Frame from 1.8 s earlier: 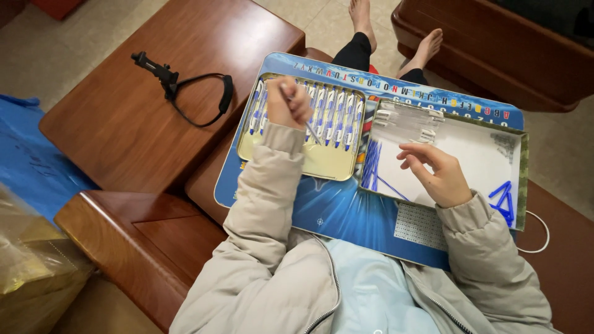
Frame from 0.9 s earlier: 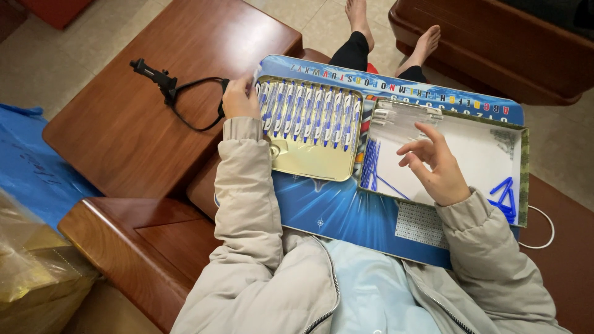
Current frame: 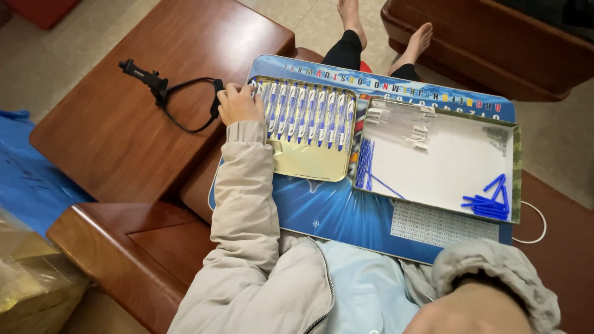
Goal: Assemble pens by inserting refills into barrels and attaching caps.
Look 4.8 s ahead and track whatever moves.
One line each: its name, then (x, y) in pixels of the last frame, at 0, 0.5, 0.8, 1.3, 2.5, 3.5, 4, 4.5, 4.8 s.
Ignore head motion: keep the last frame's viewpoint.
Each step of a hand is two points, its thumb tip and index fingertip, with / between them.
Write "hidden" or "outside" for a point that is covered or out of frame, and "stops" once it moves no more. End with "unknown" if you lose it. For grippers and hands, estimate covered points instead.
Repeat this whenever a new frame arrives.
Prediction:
thin blue ink refill: (387, 186) (387, 186) (387, 186) (387, 186) (387, 186) (375, 180) (395, 189) stops
left hand: (257, 98)/(252, 92) (259, 97)/(254, 91) (258, 97)/(254, 92) (260, 97)/(256, 92) (265, 94)/(262, 89) (266, 95)/(262, 91) stops

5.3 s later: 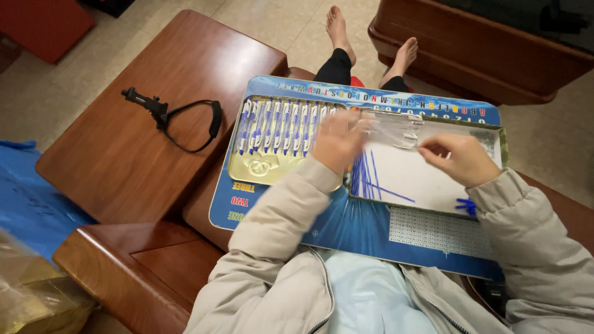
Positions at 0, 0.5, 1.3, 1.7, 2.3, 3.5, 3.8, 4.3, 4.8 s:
clear pen barrel with white clip: hidden (391, 154) (388, 154) (388, 153) (387, 156) (384, 160) (392, 155) (383, 146) (378, 155)
left hand: (365, 131)/(366, 117) (388, 153)/(384, 154) (385, 153)/(381, 156) (385, 154)/(379, 155) (388, 157)/(385, 152) (384, 160)/(409, 157) (391, 159)/(406, 148) (380, 150)/(393, 137) (383, 158)/(390, 147)
right hand: (421, 154)/(418, 152) (450, 160)/(469, 138) (450, 168)/(469, 145) (465, 158)/(463, 156) (472, 160)/(470, 164) (413, 163)/(413, 151) (417, 161)/(416, 149) (383, 195)/(385, 191) (399, 194)/(401, 189)

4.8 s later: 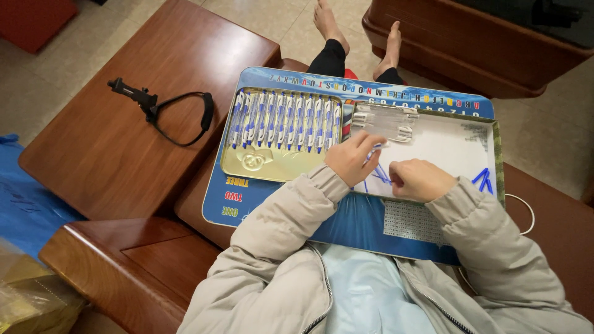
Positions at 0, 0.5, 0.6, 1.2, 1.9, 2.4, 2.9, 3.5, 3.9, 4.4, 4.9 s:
clear pen barrel with white clip: (374, 148) (379, 163) stops
thin blue ink refill: (383, 175) (406, 173) (413, 170) (408, 156) (412, 152) (408, 155) hidden hidden hidden hidden hidden
blue pen cap: (480, 176) (480, 176) (480, 176) (480, 176) (480, 176) (480, 176) (480, 176) (480, 176) (479, 172) (480, 158) (409, 154)
left hand: (379, 151)/(386, 140) (383, 164)/(386, 159) (383, 163)/(388, 158) (387, 156)/(386, 156) (387, 155)/(386, 156) (388, 157)/(387, 153) (388, 159)/(385, 154) (390, 159)/(386, 157) (390, 160)/(386, 157) (392, 162)/(389, 156) (393, 161)/(394, 156)
right hand: (393, 188)/(396, 182) (421, 179)/(411, 176) (430, 175)/(420, 173) (429, 162)/(423, 156) (440, 150)/(438, 145) (435, 158)/(426, 152) (460, 186)/(471, 184) (470, 183)/(484, 169) (471, 176)/(481, 175) (471, 158)/(477, 157) (411, 152)/(419, 142)

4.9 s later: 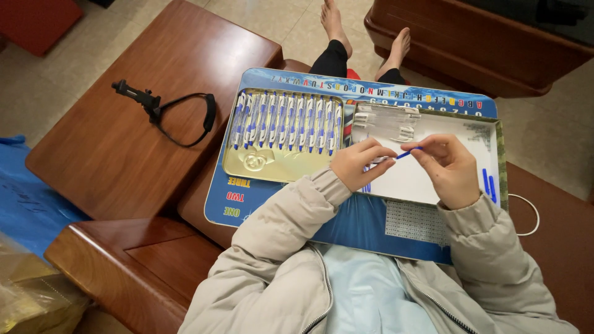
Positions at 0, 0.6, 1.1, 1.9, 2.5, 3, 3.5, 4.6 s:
clear pen barrel with white clip: (376, 162) (371, 162) (365, 160) (356, 153) hidden hidden hidden (220, 100)
blue pen cap: (407, 153) (403, 157) (390, 156) hidden hidden hidden hidden (215, 86)
left hand: (393, 161)/(394, 156) (391, 159)/(393, 154) (390, 158)/(392, 151) (372, 142)/(375, 150) (365, 143)/(357, 162) (362, 143)/(354, 161) (321, 121)/(323, 130) (223, 98)/(219, 90)
right hand: (411, 151)/(419, 141) (408, 157)/(417, 150) (395, 160)/(391, 151) (397, 162)/(392, 148) (394, 163)/(388, 151) unknown

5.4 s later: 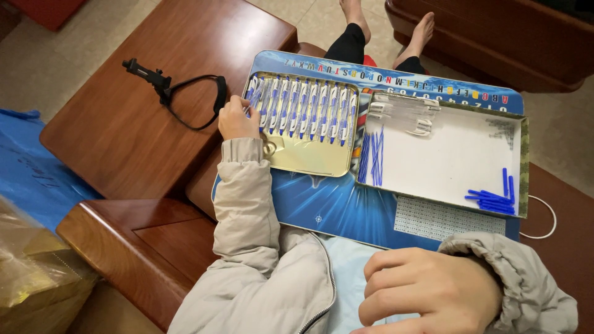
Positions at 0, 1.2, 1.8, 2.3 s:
clear pen barrel with white clip: hidden (403, 130) (393, 121) (392, 125)
left hand: (250, 109)/(246, 107) (259, 114)/(254, 112) (376, 104)/(368, 108) (379, 115)/(370, 120)
right hand: outside (424, 186)/(405, 168) (407, 134)/(412, 122) (409, 134)/(417, 131)

